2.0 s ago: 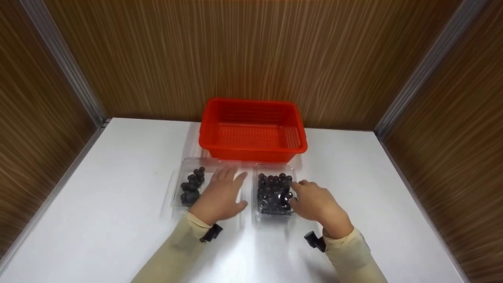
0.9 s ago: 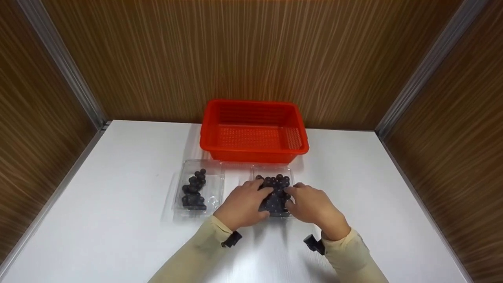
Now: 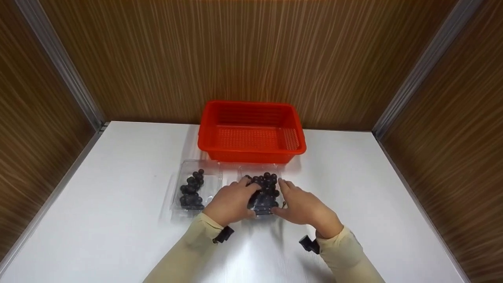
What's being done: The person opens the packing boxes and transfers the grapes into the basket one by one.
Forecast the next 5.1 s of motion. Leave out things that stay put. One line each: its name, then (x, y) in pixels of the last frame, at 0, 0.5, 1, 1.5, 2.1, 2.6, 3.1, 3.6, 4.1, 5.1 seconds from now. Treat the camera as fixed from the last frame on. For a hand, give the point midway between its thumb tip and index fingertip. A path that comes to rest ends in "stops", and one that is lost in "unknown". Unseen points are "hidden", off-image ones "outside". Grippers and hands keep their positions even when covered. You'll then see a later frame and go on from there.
right hand: (280, 193) (284, 200) (282, 204) (281, 207) (281, 208) (281, 208) (280, 206) (279, 207) (276, 209) (275, 210)

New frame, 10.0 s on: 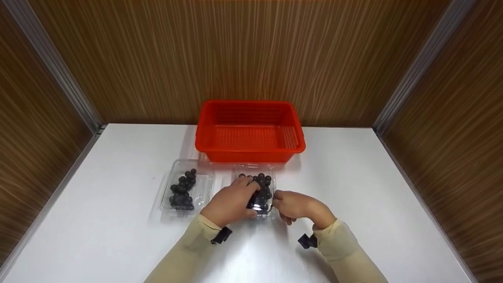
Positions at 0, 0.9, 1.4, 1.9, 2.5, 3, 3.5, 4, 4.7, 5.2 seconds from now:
left hand: (262, 200) (257, 209) (260, 201) (261, 201) (263, 199) stops

